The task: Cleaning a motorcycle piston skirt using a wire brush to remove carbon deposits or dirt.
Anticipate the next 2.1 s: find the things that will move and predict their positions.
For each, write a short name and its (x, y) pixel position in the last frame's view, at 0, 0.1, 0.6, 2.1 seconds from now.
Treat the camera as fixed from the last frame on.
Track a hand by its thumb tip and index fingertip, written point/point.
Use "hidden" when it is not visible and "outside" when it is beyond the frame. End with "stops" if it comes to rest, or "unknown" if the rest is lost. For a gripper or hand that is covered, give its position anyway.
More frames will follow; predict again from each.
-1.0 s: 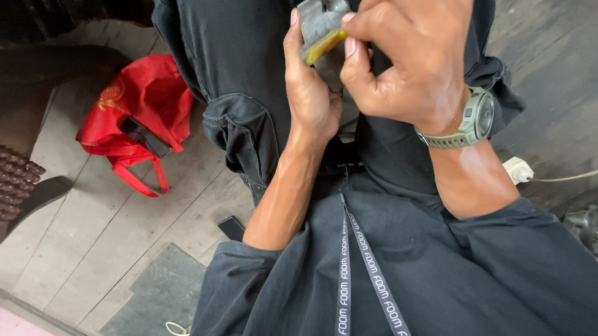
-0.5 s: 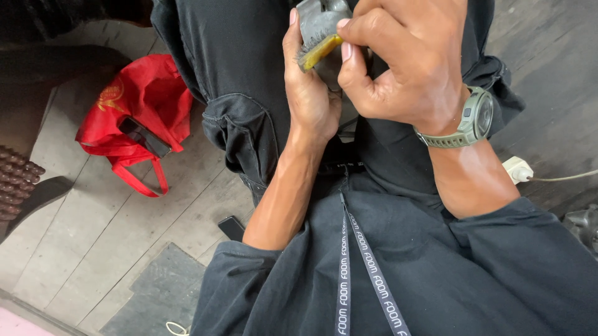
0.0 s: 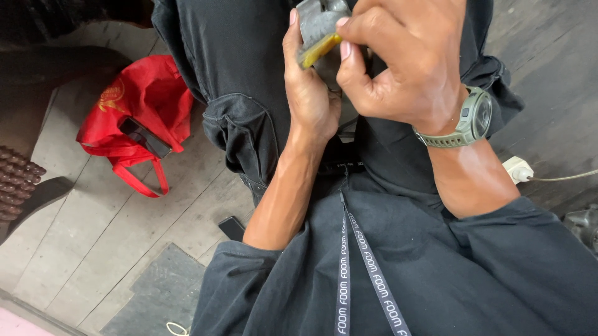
gray metal piston: (319, 23) (320, 20) (325, 13) (343, 14)
yellow-handled wire brush: (322, 49) (330, 38) (336, 34) (347, 49)
left hand: (293, 29)/(330, 16) (292, 27)/(333, 13) (295, 22)/(337, 9) outside/(349, 2)
right hand: (344, 41)/(346, 35) (350, 33)/(351, 25) (357, 29)/(359, 24) (376, 31)/(362, 30)

